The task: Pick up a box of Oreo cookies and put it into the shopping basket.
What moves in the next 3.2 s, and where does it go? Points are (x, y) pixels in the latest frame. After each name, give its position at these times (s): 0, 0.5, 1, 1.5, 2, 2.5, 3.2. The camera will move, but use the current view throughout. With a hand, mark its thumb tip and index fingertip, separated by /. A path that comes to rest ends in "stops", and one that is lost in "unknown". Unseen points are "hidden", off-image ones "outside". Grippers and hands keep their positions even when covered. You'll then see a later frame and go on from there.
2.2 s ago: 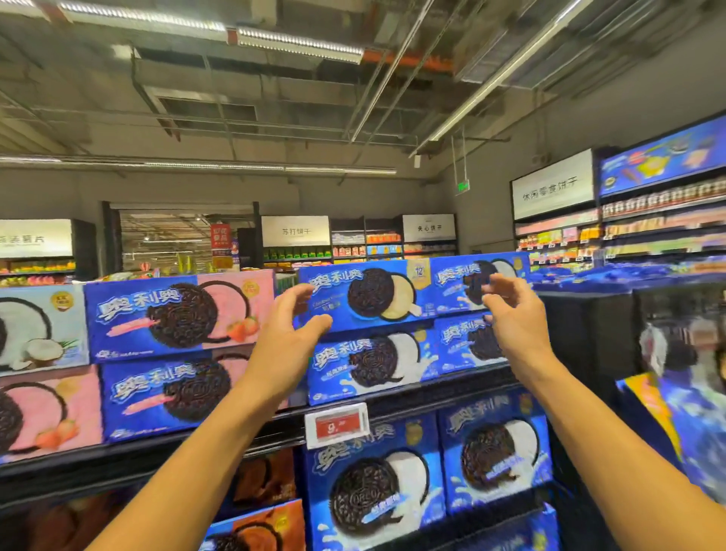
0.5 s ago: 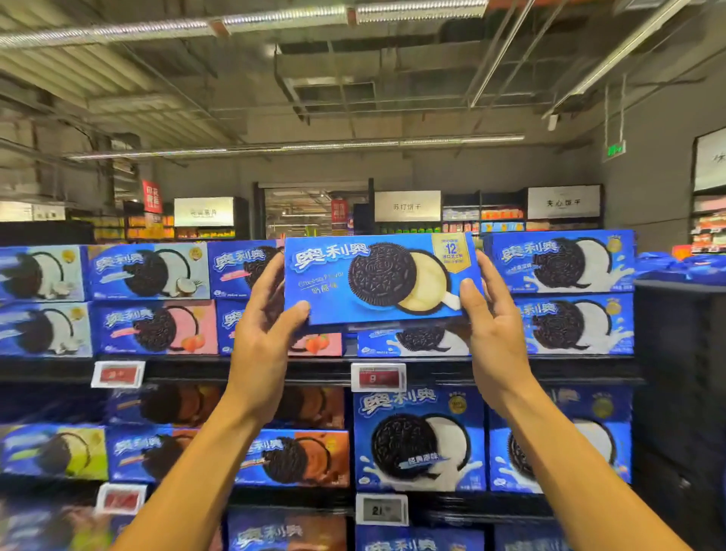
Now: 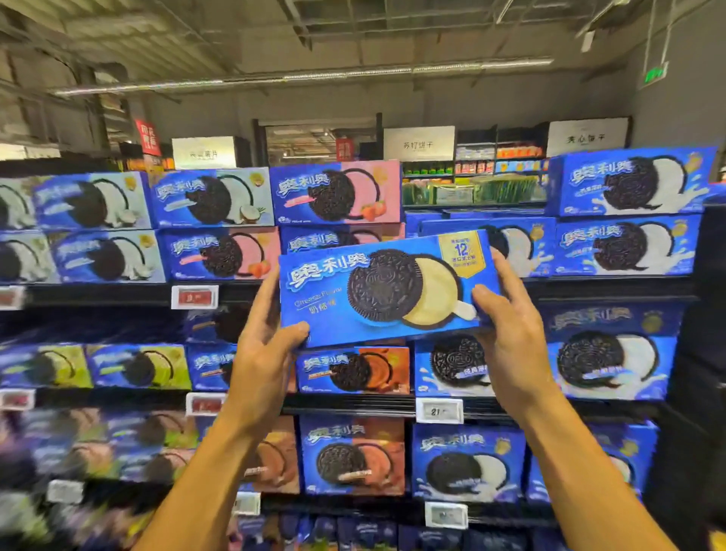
blue cheese-flavor Oreo box: (389, 289) (253, 402) (203, 487) (203, 530) outside (213, 531) (179, 532)
left hand: (306, 327)/(286, 266) (164, 445)/(149, 358) (85, 491)/(122, 432) (64, 550)/(99, 464) outside/(187, 501) (117, 486)/(160, 448) (108, 486)/(143, 489)
right hand: (473, 294)/(475, 252) (338, 422)/(378, 354) (282, 510)/(335, 450) (301, 545)/(336, 491) outside outside (300, 540)/(280, 529)

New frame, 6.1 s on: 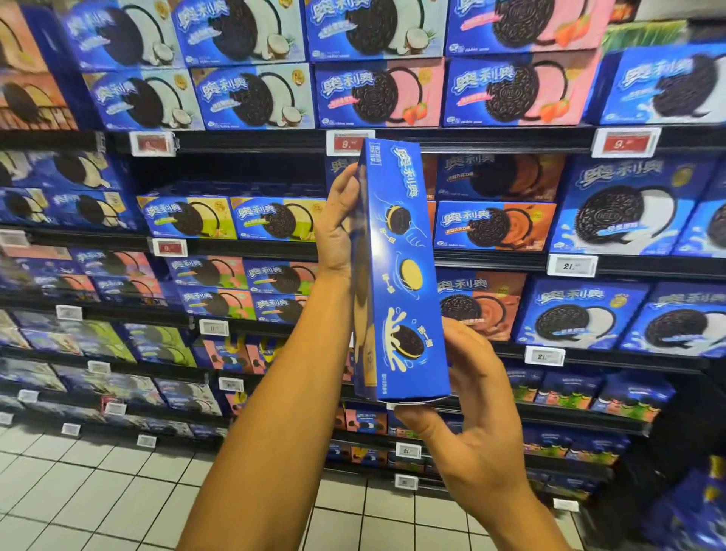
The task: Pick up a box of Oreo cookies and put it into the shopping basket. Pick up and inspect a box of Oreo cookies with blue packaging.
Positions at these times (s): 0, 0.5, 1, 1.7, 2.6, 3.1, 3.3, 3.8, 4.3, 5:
blue cheese-flavor Oreo box: hidden hidden (420, 296) (668, 495) outside outside outside outside stops

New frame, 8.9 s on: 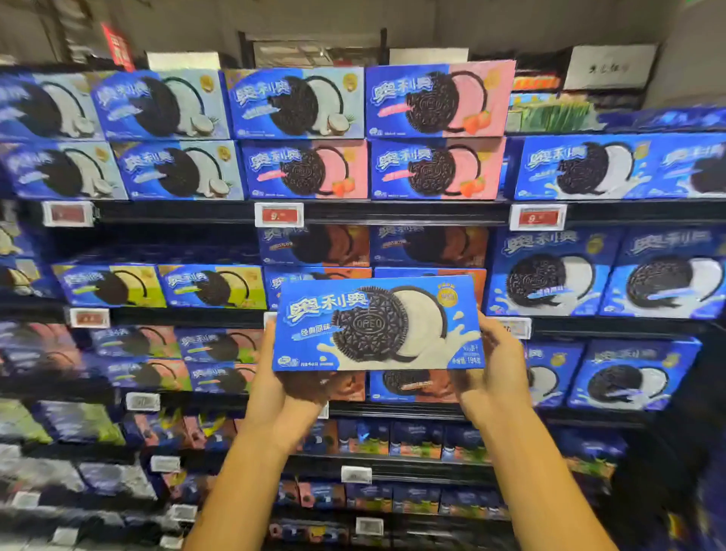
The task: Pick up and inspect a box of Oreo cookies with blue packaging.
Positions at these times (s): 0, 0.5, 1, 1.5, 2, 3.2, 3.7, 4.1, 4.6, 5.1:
blue original-flavor Oreo box: (378, 324) (351, 393) (342, 440) (356, 422) (374, 436) (339, 439) (352, 422) (335, 422) (355, 396) (351, 379)
left hand: (277, 322)/(320, 313) (252, 395)/(296, 382) (237, 449)/(279, 428) (294, 448)/(315, 417) (325, 470)/(329, 421) (248, 475)/(253, 439) (273, 447)/(297, 438) (304, 447)/(321, 435) (250, 395)/(279, 403) (232, 359)/(273, 356)
right hand: (465, 313)/(452, 304) (439, 385)/(408, 376) (429, 425)/(403, 417) (409, 438)/(393, 427) (411, 452)/(394, 445) (428, 441)/(414, 412) (362, 468)/(407, 394) (311, 506)/(339, 411) (428, 407)/(434, 371) (449, 376)/(428, 377)

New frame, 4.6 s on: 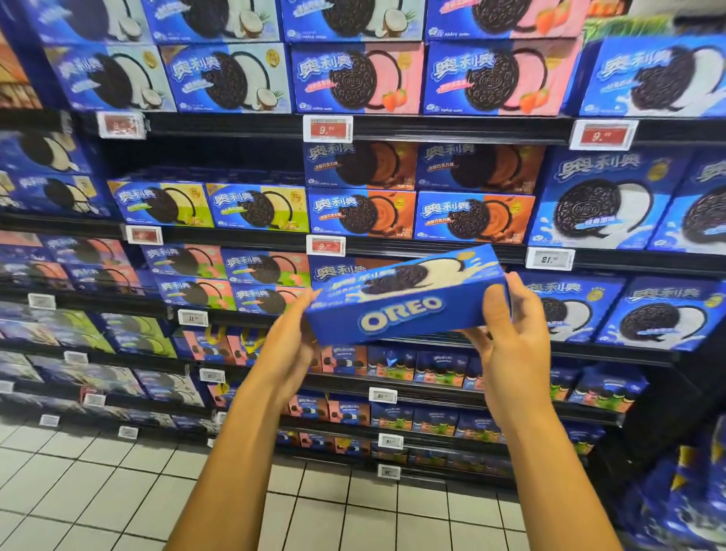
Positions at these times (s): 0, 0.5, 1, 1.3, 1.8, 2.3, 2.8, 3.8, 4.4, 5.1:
blue original-flavor Oreo box: (408, 295) (411, 273) (393, 271) (389, 266) (388, 268) (392, 245) (393, 250) (398, 251) (398, 246) (365, 269)
left hand: (310, 292)/(335, 302) (306, 243)/(337, 250) (292, 239)/(325, 242) (307, 253)/(311, 226) (308, 267)/(299, 234) (307, 279)/(282, 224) (309, 282)/(284, 230) (316, 255)/(322, 235) (343, 256)/(349, 244) (297, 255)/(352, 251)
right hand: (490, 294)/(489, 273) (513, 265)/(482, 278) (509, 261)/(467, 263) (485, 271)/(469, 262) (471, 280)/(472, 255) (469, 271)/(496, 226) (475, 274)/(499, 229) (483, 255)/(481, 231) (427, 277)/(474, 220) (436, 264)/(441, 236)

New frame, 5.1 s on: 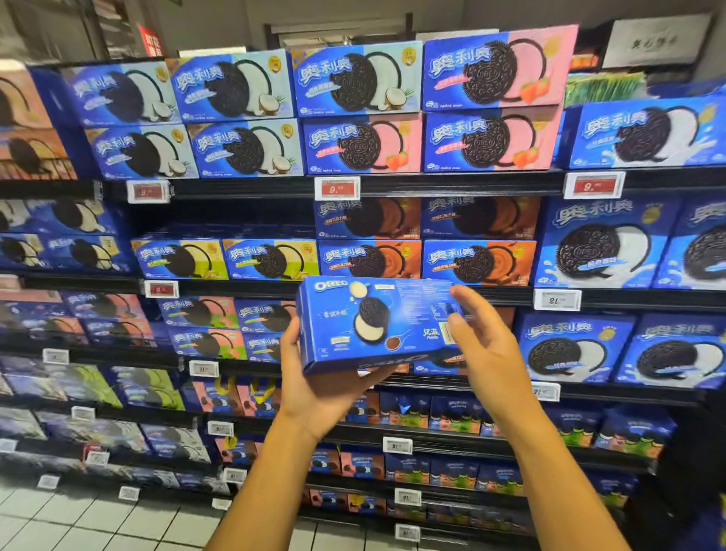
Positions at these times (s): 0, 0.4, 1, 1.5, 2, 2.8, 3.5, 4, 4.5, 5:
blue original-flavor Oreo box: (380, 323) (377, 318) (399, 313) (414, 315) (412, 316) (413, 298) (398, 288) (395, 288) (419, 308) (495, 321)
left hand: (315, 312)/(365, 304) (307, 320)/(362, 307) (308, 307)/(327, 294) (324, 306)/(339, 298) (322, 289)/(345, 311) (327, 304)/(323, 266) (318, 306)/(296, 255) (314, 310)/(306, 266) (332, 312)/(337, 293) (447, 333)/(436, 298)
right hand: (448, 316)/(451, 288) (467, 319)/(456, 299) (481, 322)/(479, 296) (503, 306)/(491, 290) (495, 293)/(475, 290) (503, 301)/(494, 278) (478, 313)/(485, 285) (481, 308)/(492, 279) (522, 309)/(512, 287) (570, 344)/(548, 334)

